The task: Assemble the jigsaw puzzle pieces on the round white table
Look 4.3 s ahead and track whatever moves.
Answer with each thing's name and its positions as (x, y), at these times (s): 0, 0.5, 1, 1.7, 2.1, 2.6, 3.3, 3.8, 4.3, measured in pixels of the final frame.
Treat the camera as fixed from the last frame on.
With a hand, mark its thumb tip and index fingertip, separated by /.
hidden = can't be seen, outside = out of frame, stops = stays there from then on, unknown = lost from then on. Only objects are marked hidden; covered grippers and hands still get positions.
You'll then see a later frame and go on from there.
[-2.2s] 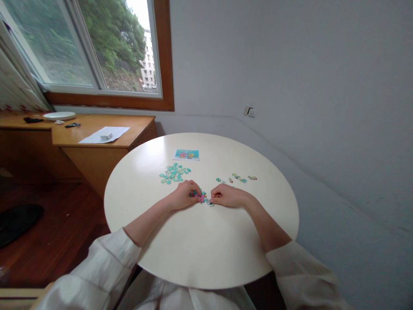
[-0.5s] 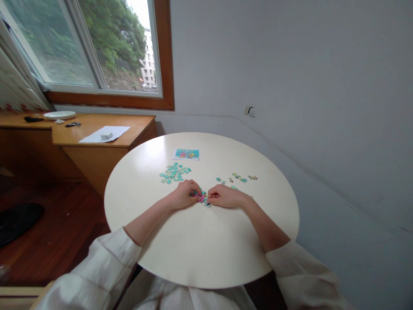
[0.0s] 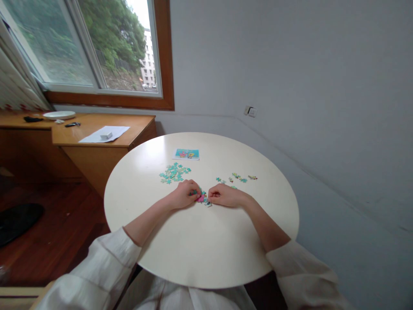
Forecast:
black and white jigsaw piece: (209, 204) (211, 199) (211, 198) (213, 202) (213, 205) (213, 205) (212, 187) stops
right hand: (210, 200)/(212, 204) (211, 195)/(213, 200) (212, 195)/(214, 200) (215, 199)/(216, 203) (216, 201)/(217, 205) (214, 201)/(219, 206) (213, 183)/(216, 188) (213, 183)/(217, 186) (223, 196)/(221, 193)

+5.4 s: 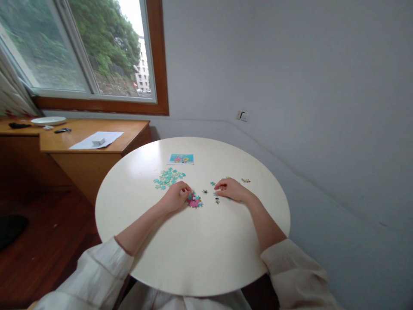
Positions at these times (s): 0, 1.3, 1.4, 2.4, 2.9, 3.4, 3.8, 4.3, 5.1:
right hand: (216, 194)/(215, 191) (228, 181)/(222, 180) (228, 182)/(223, 181) (226, 194)/(225, 191) (231, 187)/(230, 184) (230, 197)/(228, 194) (224, 190)/(223, 191) (217, 187)/(217, 185) (230, 201)/(227, 198)

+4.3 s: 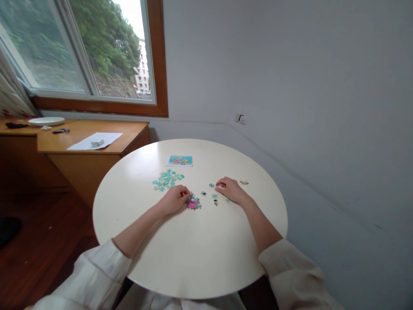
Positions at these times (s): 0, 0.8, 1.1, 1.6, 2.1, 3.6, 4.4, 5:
right hand: (216, 189)/(216, 187) (228, 203)/(225, 200) (222, 198)/(222, 196) (224, 185)/(225, 187) (237, 182)/(233, 182) (236, 183)/(234, 183) (236, 188)/(231, 189) (228, 189)/(227, 188)

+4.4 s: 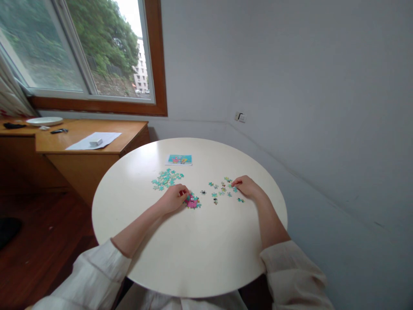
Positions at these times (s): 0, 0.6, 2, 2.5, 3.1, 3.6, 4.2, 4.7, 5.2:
right hand: (237, 186)/(232, 187) (229, 187)/(227, 187) (220, 191)/(218, 191) (216, 188)/(217, 188) (218, 186)/(216, 187) (205, 185)/(203, 185) (223, 185)/(223, 187) (220, 189)/(221, 190) (220, 190)/(222, 187)

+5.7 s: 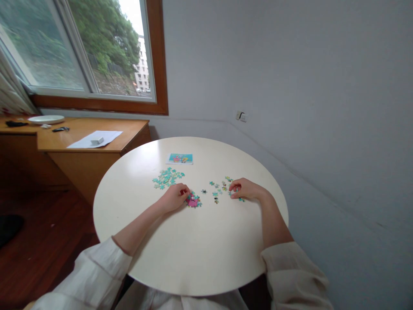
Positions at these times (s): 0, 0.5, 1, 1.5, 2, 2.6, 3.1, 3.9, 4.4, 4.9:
turquoise jigsaw piece: (232, 193) (231, 192) (229, 189) (224, 185) (202, 188) (201, 188) (198, 192) stops
right hand: (232, 197)/(231, 192) (231, 196)/(230, 193) (231, 196)/(229, 193) (226, 193)/(226, 190) (203, 188)/(203, 185) (202, 187)/(201, 185) (199, 191)/(198, 190) (199, 193)/(198, 194) stops

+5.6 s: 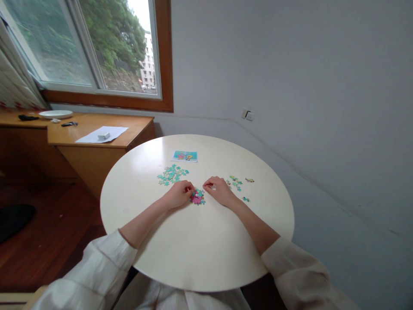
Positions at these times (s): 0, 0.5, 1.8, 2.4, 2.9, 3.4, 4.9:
left hand: (193, 190)/(195, 194) (193, 190)/(195, 193) (197, 198)/(201, 195) (198, 200)/(203, 200) (194, 195)/(200, 193) (194, 196)/(200, 194) (191, 193)/(197, 192)
right hand: (205, 187)/(204, 189) (212, 183)/(210, 185) (213, 184)/(210, 185) stops

